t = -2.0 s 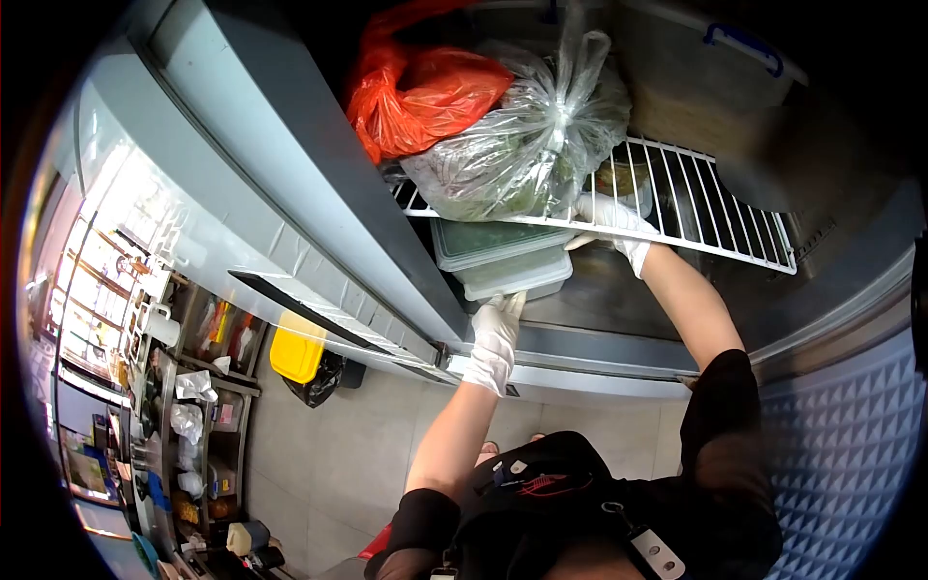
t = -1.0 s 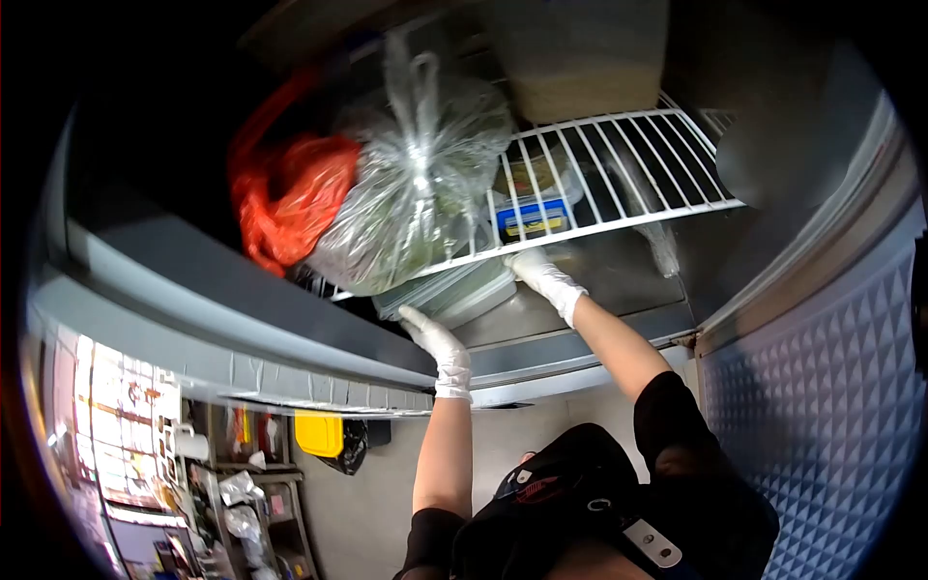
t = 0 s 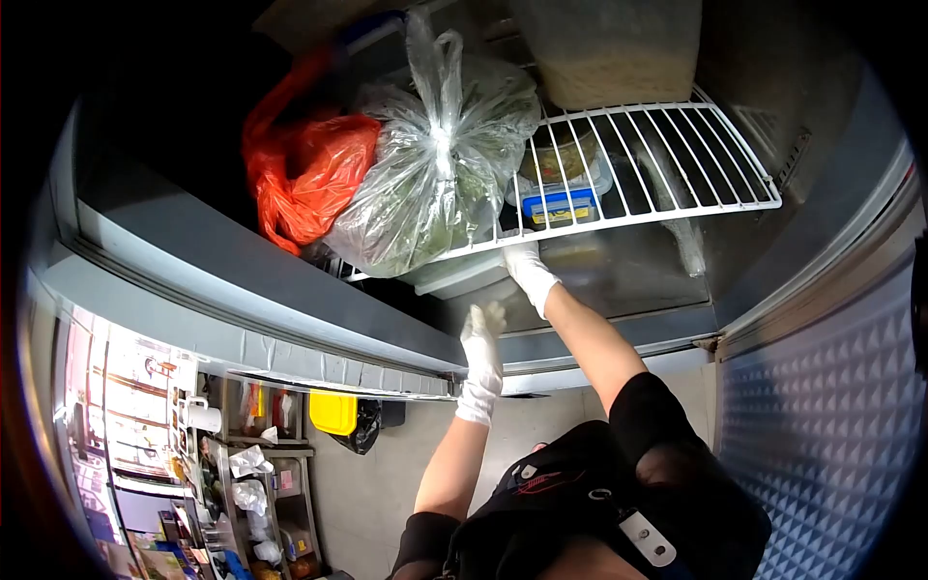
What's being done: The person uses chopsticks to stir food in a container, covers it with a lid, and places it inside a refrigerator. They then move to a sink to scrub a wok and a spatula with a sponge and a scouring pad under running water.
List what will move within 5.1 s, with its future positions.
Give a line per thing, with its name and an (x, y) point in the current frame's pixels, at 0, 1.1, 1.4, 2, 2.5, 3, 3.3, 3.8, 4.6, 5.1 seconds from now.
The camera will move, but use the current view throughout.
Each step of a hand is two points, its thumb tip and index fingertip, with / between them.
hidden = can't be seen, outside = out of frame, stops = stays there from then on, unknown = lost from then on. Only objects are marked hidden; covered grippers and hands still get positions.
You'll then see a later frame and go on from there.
stacked lidded plastic containers: (458, 271) (435, 249) (435, 249) (435, 249) hidden hidden hidden hidden hidden hidden
refrigerator door: (826, 413) (826, 413) (826, 413) hidden (303, 446) stops
left hand: (472, 306)/(481, 302) (466, 437)/(475, 438) (453, 444)/(461, 443) (486, 493)/(493, 490) outside (586, 536)/(588, 528) (726, 538)/(723, 533) unknown
right hand: (496, 238)/(500, 239) (539, 346)/(534, 342) (644, 556)/(641, 552) outside outside outside outside unknown

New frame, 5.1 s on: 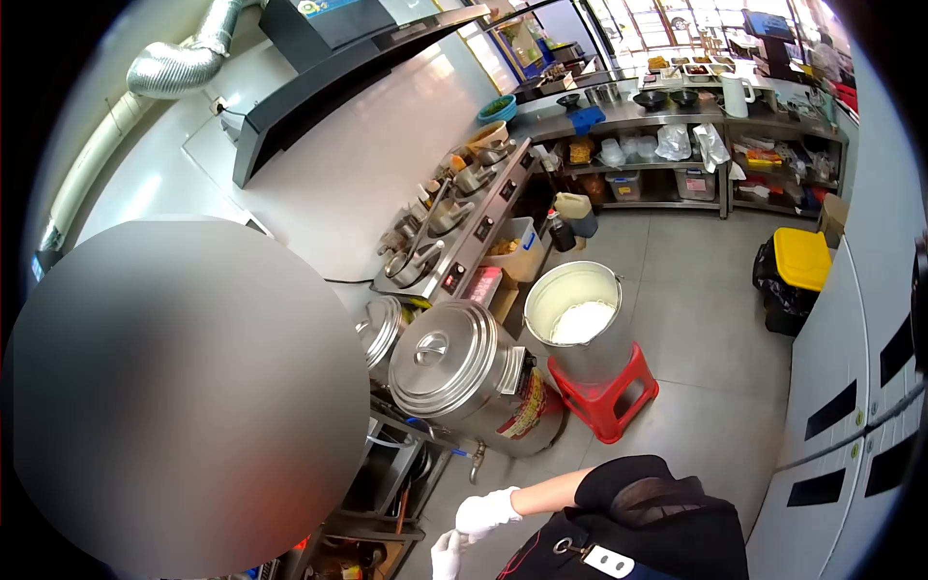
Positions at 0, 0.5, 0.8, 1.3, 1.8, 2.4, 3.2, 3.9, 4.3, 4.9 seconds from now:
large steel wok: hidden (283, 432) (283, 432) (283, 432) (281, 436) (220, 510) outside outside outside outside
left hand: (451, 534)/(457, 533) (405, 539)/(410, 538) (329, 538)/(335, 538) (262, 482)/(265, 482) (264, 463)/(264, 463) (211, 537)/(213, 537) unknown
right hand: (474, 538)/(475, 529) (415, 524)/(416, 514) (343, 497)/(345, 492) (298, 387)/(303, 385) (279, 387)/(282, 389) (201, 462)/(206, 463) outside outside outside outside

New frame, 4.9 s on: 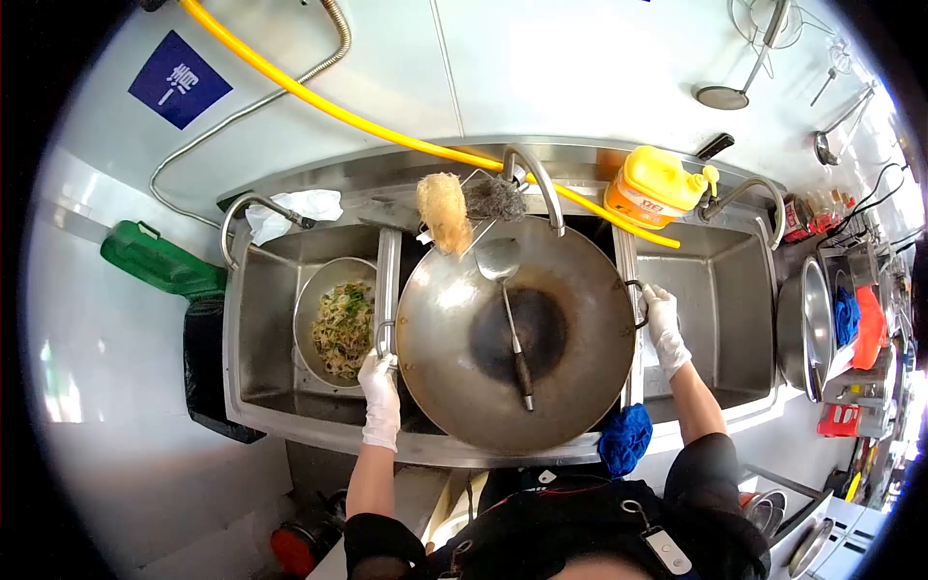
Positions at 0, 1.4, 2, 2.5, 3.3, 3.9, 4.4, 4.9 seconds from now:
metal spatula: (512, 322) (512, 322) (512, 322) (512, 322) (512, 322) (512, 322) (509, 316) (563, 363)
dark blue cloth: (625, 439) (625, 439) (640, 440) (771, 394) stops
left hand: (388, 356)/(387, 346) (544, 278)/(554, 275) (546, 237)/(544, 245) (558, 279)/(568, 289) (574, 324)/(571, 321) (459, 222)/(420, 207) (437, 268)/(401, 257) (377, 340)/(376, 339)
right hand: (645, 285)/(638, 293) (569, 223)/(560, 212) (657, 440)/(661, 426) (773, 405)/(788, 400) (705, 418)/(701, 423) (578, 393)/(574, 379) (516, 369)/(533, 335) (604, 392)/(597, 371)

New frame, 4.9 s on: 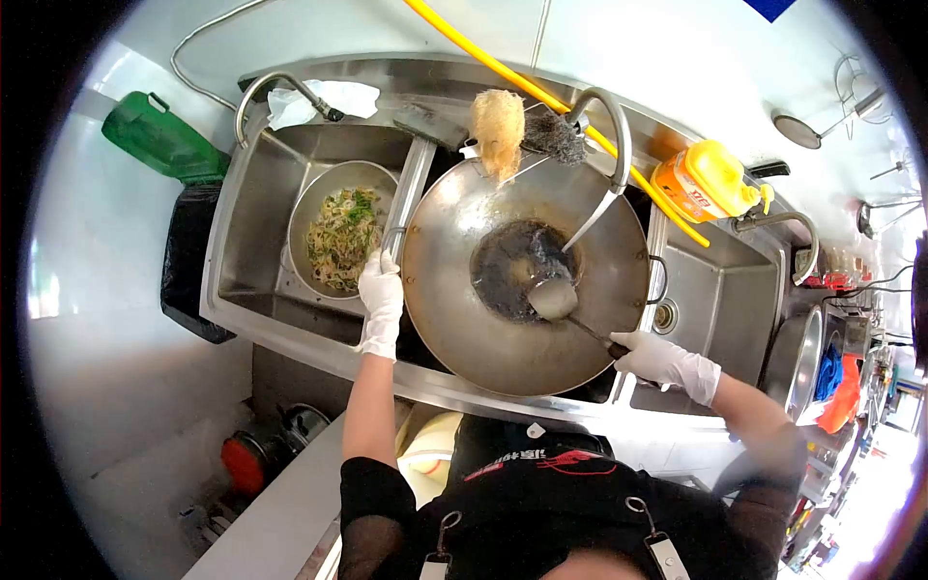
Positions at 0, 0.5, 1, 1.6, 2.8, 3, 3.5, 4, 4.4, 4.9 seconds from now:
metal spatula: (580, 323) (519, 264) (601, 320) (563, 290) (537, 296) (545, 298) (530, 288) (530, 288) (530, 288) (515, 284)
tan loofah sponge: (497, 125) (497, 125) (497, 125) (497, 125) (497, 125) (497, 125) (497, 125) (527, 90) (631, 282) (547, 299)
steel wool scouring pad: (554, 138) (554, 138) (554, 138) (554, 138) (554, 138) (554, 138) (554, 138) (575, 138) (570, 193) (562, 253)
left hand: (385, 252)/(383, 251) (387, 252)/(386, 252) (388, 252)/(385, 251) (387, 251)/(388, 248) (387, 250)/(392, 248) (388, 249)/(393, 248) (388, 251)/(384, 251) (392, 249)/(369, 235) (517, 306)/(509, 304) (508, 331)/(499, 326)
right hand: (618, 364)/(612, 341) (571, 319)/(552, 284) (642, 351)/(624, 324) (572, 336)/(568, 314) (556, 355)/(566, 333) (564, 354)/(576, 339) (524, 208)/(530, 184) (517, 105)/(535, 88) (625, 287)/(636, 270) (558, 311)/(558, 280)

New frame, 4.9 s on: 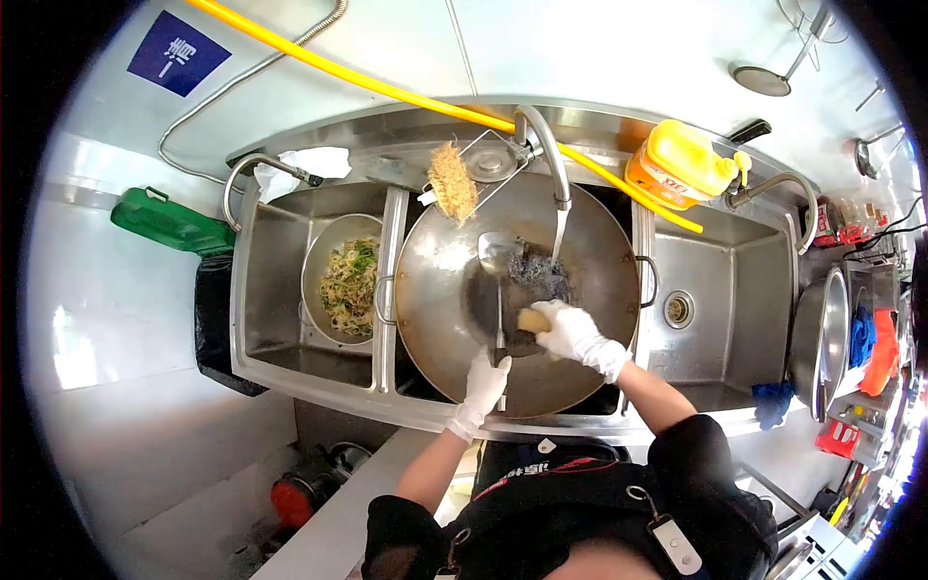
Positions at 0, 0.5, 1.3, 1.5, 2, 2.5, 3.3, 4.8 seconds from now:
metal spatula: (500, 312) (506, 295) (506, 295) (512, 308) (511, 346) (517, 355) (362, 310) (355, 248)
tan loofah sponge: (535, 320) (498, 350) (461, 178) stops
steel wool scouring pad: (536, 275) (534, 274) (539, 268) (538, 260) (528, 266) (516, 284) (498, 216) hidden
left hand: (504, 357)/(496, 353) (496, 339)/(492, 335) (485, 279)/(455, 262) (523, 348)/(526, 353) (518, 389)/(521, 397) (518, 391)/(523, 400) (379, 378)/(368, 377) (385, 309)/(376, 309)
right hand: (539, 334)/(538, 302) (533, 309)/(525, 295) (555, 300)/(545, 287) (540, 283)/(535, 262) (533, 286)/(529, 282) (516, 306)/(511, 301) (498, 236)/(495, 220) (519, 315)/(520, 306)

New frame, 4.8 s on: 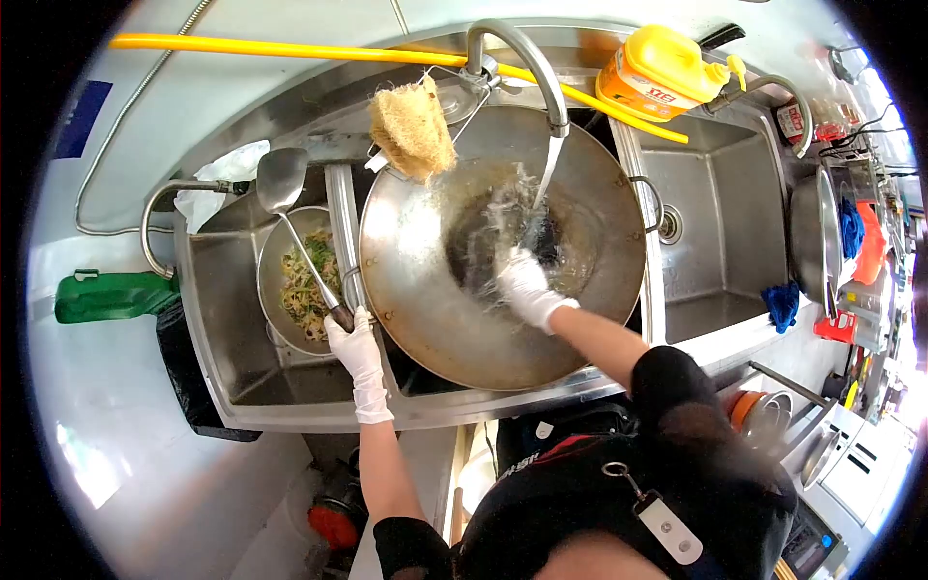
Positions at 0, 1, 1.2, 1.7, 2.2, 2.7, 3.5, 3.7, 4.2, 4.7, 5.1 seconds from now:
large steel wok: (502, 249) (503, 289) (492, 331) (465, 369) (507, 260) (511, 260) (507, 247) stops
metal spatula: (304, 249) (265, 289) (227, 303) (176, 330) (292, 309) (294, 296) (271, 271) (273, 268) (777, 82) (819, 89) (813, 100)
steel wool scouring pad: hidden (653, 209) (640, 225) (606, 257) (655, 186) (638, 162) (603, 120) (650, 161) (721, 125) (717, 113) (717, 118)
left hand: (359, 308)/(349, 311) (325, 324)/(322, 325) (281, 339)/(281, 337) (219, 355)/(226, 357) (353, 330)/(353, 330) (360, 321)/(355, 321) (355, 303)/(343, 305) (355, 310)/(343, 309) (683, 170)/(689, 130) (745, 89)/(750, 72) (744, 94)/(753, 76)
right hand: (511, 270)/(509, 259) (661, 217)/(661, 205) (652, 230)/(648, 224) (616, 263)/(616, 260) (660, 196)/(660, 180) (535, 104)/(519, 96) (621, 139)/(606, 106) (666, 170)/(645, 149) (739, 136)/(724, 119) (730, 119)/(717, 99) (729, 123)/(717, 103)

